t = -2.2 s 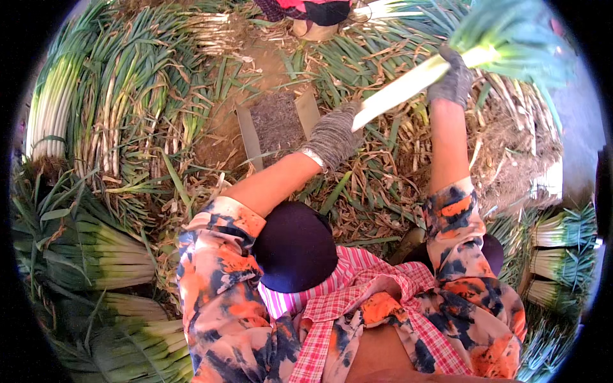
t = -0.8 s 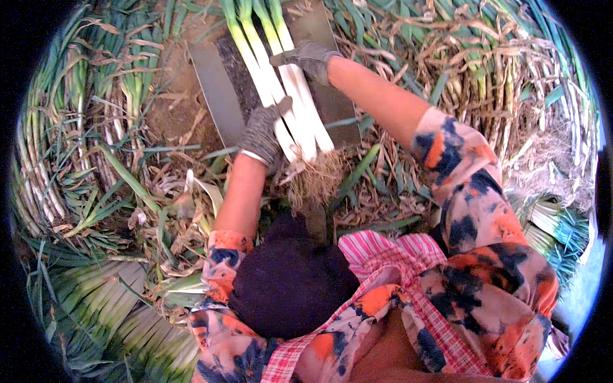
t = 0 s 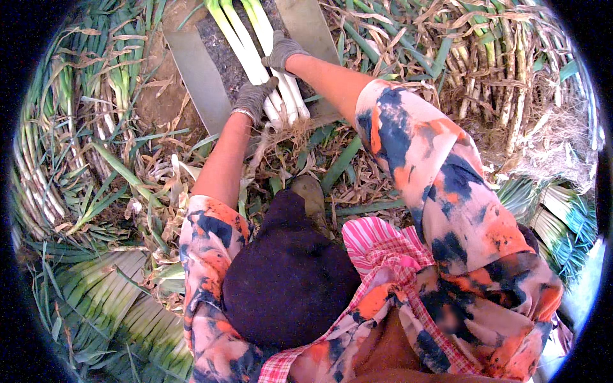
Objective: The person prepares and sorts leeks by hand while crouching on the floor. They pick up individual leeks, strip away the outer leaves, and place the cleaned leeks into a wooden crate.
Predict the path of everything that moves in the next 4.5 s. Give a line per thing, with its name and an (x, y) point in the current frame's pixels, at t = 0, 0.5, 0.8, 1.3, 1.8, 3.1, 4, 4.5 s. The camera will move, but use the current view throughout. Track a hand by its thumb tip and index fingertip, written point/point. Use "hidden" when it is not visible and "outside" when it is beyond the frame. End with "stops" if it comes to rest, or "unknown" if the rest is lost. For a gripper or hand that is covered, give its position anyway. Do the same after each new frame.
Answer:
left hand: (278, 79)/(270, 83) (261, 80)/(261, 80) (266, 91)/(253, 91) (243, 44)/(230, 38) (238, 23)/(222, 14) (239, 5)/outside (252, 16)/(229, 4) (258, 36)/(235, 18)
right hand: (260, 61)/(280, 36) (263, 69)/(275, 35) (263, 67)/(276, 35) (274, 82)/(274, 57) (272, 86)/(271, 58) (272, 90)/(273, 58) (279, 80)/(276, 56) (286, 98)/(291, 83)

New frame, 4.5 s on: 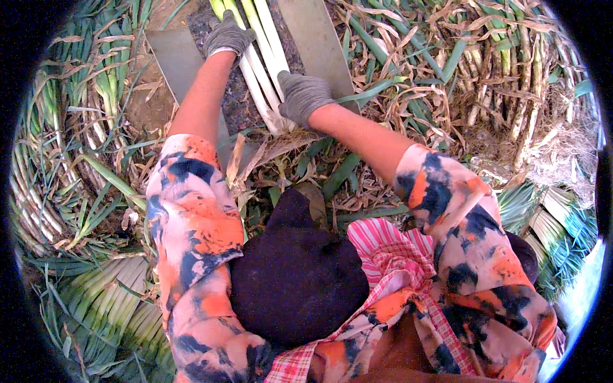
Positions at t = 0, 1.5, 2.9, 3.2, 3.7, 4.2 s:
left hand: (251, 32)/(226, 13) (251, 31)/(231, 13) (259, 34)/(227, 15) (259, 35)/(225, 15) (256, 36)/(226, 13) (277, 23)/(243, 3)
right hand: (283, 102)/(288, 84) (287, 107)/(294, 89) (273, 76)/(280, 64) (271, 62)/(280, 49) (264, 24)/(269, 20) outside

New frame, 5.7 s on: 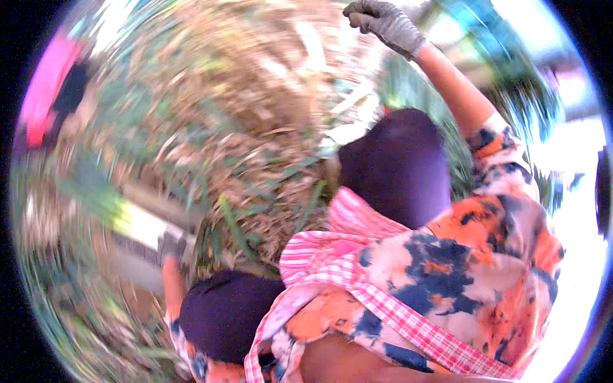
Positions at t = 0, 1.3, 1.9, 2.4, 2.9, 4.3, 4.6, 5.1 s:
bunch of peeled leeks: (136, 222) hidden (195, 196) stops
thick peeled leek: hidden (405, 125) (378, 121) (388, 127) (394, 108) (416, 86) (409, 89) (400, 102)
thick peeled leek: hidden (426, 141) (397, 146) (445, 133) (424, 111) (432, 96) (428, 97) (422, 107)
long peeled leek: hidden (410, 149) (410, 149) (410, 149) (410, 149) (410, 149) (406, 145) (438, 129)
left hand: (186, 238)/(165, 231) (387, 124)/(380, 128) (385, 125)/(381, 128) (401, 125)/(395, 129) (407, 110)/(397, 111) (432, 70)/(427, 69) (425, 70)/(420, 70) (412, 83)/(410, 91)
right hand: (354, 22)/(348, 17) (400, 155)/(393, 148) (389, 170)/(388, 170) (421, 158)/(415, 155) (409, 129)/(409, 117) (396, 181)/(398, 182) (396, 172)/(395, 171) (428, 156)/(424, 147)

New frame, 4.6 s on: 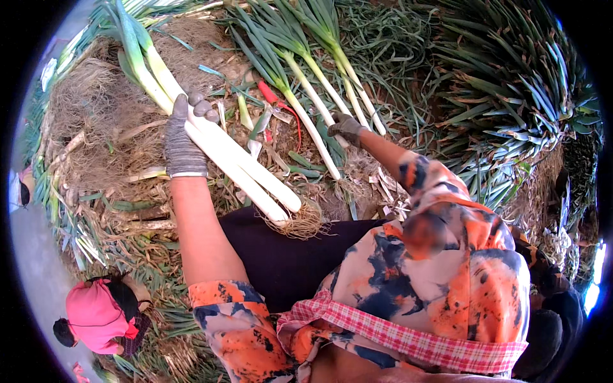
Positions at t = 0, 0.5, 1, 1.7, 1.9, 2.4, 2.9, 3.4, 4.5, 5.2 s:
thick peeled leek: (199, 137) (216, 140) (200, 145) (201, 139) (202, 137) (183, 138) (189, 134) (189, 148) (145, 363) (179, 371)
thick peeled leek: (213, 132) (228, 137) (208, 140) (210, 133) (211, 130) (193, 128) (200, 127) (200, 142) (143, 359) (175, 368)
long peeled leek: (311, 91) (279, 114) (250, 94) (231, 90) (220, 98) (213, 70) (209, 112) (224, 122) (139, 319) (162, 336)
left hand: (182, 97)/(188, 87) (205, 102)/(216, 107) (185, 106)/(199, 111) (190, 107)/(204, 103) (185, 107)/(208, 91) (166, 107)/(189, 80) (170, 102)/(193, 81) (166, 102)/(186, 84) (132, 336)/(119, 310) (208, 354)/(205, 348)
right hand: (325, 130)/(327, 124) (292, 173)/(290, 145) (298, 147)/(279, 139) (296, 174)/(272, 152) (279, 176)/(259, 150) (261, 138)/(255, 115) (250, 164)/(245, 121) (247, 180)/(236, 155) (118, 318)/(109, 290) (158, 360)/(158, 347)

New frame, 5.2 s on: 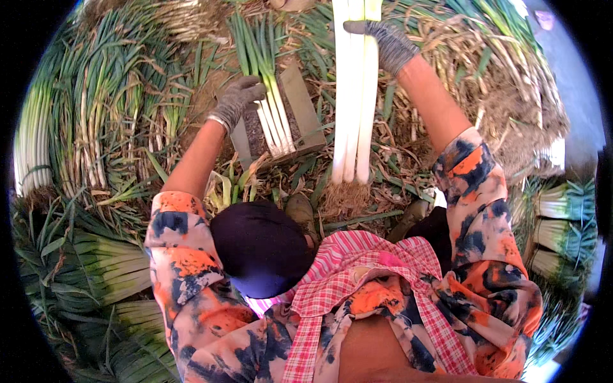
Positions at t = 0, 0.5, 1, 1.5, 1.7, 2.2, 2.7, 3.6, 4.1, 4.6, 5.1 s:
thick peeled leek: (343, 57) (276, 71) (292, 104) (297, 110) (292, 108) (292, 108) hidden hidden hidden hidden hidden
thick peeled leek: (356, 57) (283, 70) (298, 103) (303, 109) (298, 107) (298, 107) hidden hidden hidden hidden hidden
long peeled leek: (370, 57) (299, 71) (308, 105) (311, 110) (306, 110) (307, 107) hidden hidden hidden hidden hidden
slender peeled leek: hidden hidden hidden hidden hidden hidden hidden (450, 252) (467, 246) (487, 236) (496, 233)
left hand: (263, 86)/(262, 82) (288, 133)/(289, 125) (290, 126)/(281, 115) (310, 139)/(300, 118) (309, 140)/(299, 120) (314, 138)/(307, 117) (307, 142)/(306, 119) (498, 149)/(494, 144) (489, 233)/(480, 228) (485, 245)/(481, 243) (495, 244)/(492, 240)
right hand: (349, 27)/(340, 31) (269, 34)/(268, 33) (281, 76)/(288, 74) (288, 83)/(302, 77) (289, 84)/(296, 77) (296, 94)/(300, 88) (362, 84)/(354, 69) (431, 268)/(433, 268) (461, 252)/(457, 246) (426, 279)/(426, 283) (425, 277)/(426, 280)

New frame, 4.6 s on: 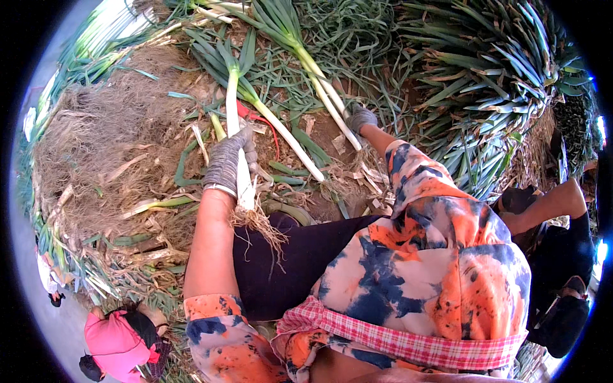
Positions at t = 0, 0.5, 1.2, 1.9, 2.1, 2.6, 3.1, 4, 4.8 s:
slender peeled leek: (235, 129) (219, 128) (233, 124) (225, 134) (223, 129) (224, 126) (225, 134) (223, 132) (218, 132)
peeled leek with long roots: (328, 88) (321, 83) (275, 117) (236, 138) (241, 134) (243, 132) (243, 139) (241, 137) (229, 132)
thin peeled leek: (328, 103) (328, 103) (328, 103) (328, 103) (328, 103) (328, 103) (328, 103) (352, 94) (311, 91)
left hand: (249, 128)/(250, 134) (237, 118)/(234, 124) (256, 126)/(253, 126) (242, 134)/(250, 139) (240, 128)/(248, 136) (236, 125)/(245, 128) (244, 122)/(247, 127) (242, 117)/(246, 122) (233, 129)/(242, 134)
right hand: (347, 117)/(353, 110) (344, 120)/(349, 111) (292, 152)/(298, 139) (352, 43)/(364, 28) (389, 92)/(392, 80) (398, 127)/(404, 123) (380, 74)/(391, 70) (385, 91)/(390, 86) (337, 123)/(336, 115)

